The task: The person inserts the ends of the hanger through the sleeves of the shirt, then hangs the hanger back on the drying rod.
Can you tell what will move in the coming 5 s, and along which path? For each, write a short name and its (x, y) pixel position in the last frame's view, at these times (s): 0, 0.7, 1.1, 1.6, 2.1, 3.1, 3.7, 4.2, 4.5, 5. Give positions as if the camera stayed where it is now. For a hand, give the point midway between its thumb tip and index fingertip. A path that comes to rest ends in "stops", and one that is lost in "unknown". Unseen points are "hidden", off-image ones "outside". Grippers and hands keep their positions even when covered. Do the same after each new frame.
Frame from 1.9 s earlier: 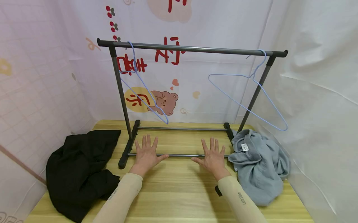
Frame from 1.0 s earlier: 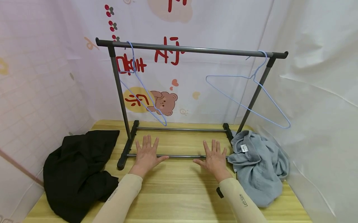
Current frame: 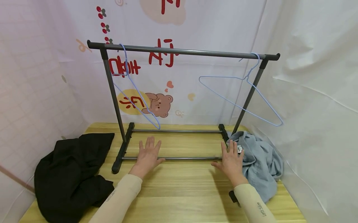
gray-blue collared shirt: (257, 167) (257, 167) (250, 170) (247, 168) (253, 170) (205, 166) (172, 160) (170, 164) stops
left hand: (163, 151) (194, 152) (217, 153) (232, 161) (234, 150) (196, 144) (161, 140) (154, 147) (154, 144) (159, 144)
right hand: (219, 153) (252, 151) (253, 151) (253, 153) (262, 157) (208, 144) (178, 137) (193, 147) (200, 138) (193, 145)

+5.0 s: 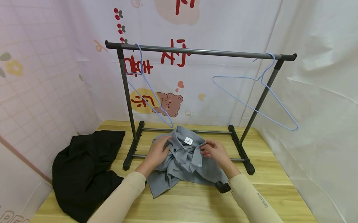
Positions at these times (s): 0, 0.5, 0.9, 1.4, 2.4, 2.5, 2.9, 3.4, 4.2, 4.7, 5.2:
left hand: (170, 142) (158, 142) (150, 141) (169, 145) (157, 144) (158, 145) (157, 143) (171, 146) stops
right hand: (204, 144) (205, 149) (200, 149) (198, 162) (205, 145) (206, 144) (204, 150) (206, 149) (227, 125) (250, 104) (273, 86)

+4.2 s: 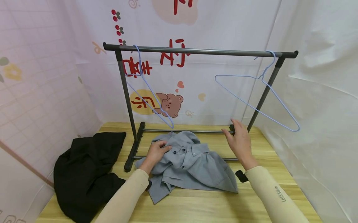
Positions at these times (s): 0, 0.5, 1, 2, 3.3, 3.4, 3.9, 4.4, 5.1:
light blue wire hanger: (260, 92) (260, 92) (260, 92) (256, 85) (226, 135) (224, 137) (206, 141) (194, 140) (185, 140)
left hand: (171, 147) (171, 147) (171, 147) (171, 147) (172, 146) (172, 146) (174, 145) (174, 145) (181, 141)
right hand: (228, 125) (251, 103) (274, 84) (271, 81) (238, 129) (235, 131) (216, 136) (203, 135) (184, 138)

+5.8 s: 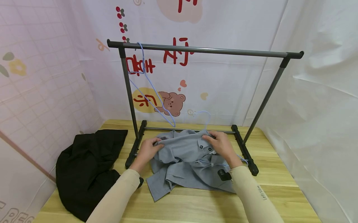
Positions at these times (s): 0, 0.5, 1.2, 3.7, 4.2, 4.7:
light blue wire hanger: (207, 131) (214, 131) (218, 130) (228, 133) (220, 132) (216, 131)
left hand: (164, 145) (153, 145) (148, 130) unknown
right hand: (207, 140) (214, 140) (217, 138) (226, 142) (218, 140) (213, 136)

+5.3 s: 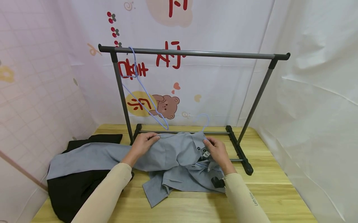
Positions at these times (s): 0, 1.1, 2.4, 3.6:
light blue wire hanger: (203, 132) (194, 133) (174, 134) (174, 135)
left hand: (159, 137) (173, 134) (162, 136) (162, 137)
right hand: (204, 142) (197, 136) (204, 143) (212, 142)

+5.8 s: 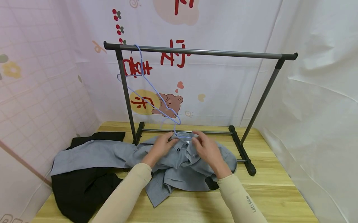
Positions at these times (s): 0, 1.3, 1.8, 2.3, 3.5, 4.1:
gray-blue collared shirt: (179, 163) (180, 160) (183, 157) (180, 159) (182, 162) (182, 161)
light blue wire hanger: (177, 136) (204, 132) (213, 127) (205, 129) (202, 135) (203, 132)
left hand: (174, 141) (150, 140) (144, 144) (145, 128) (181, 134) (183, 133)

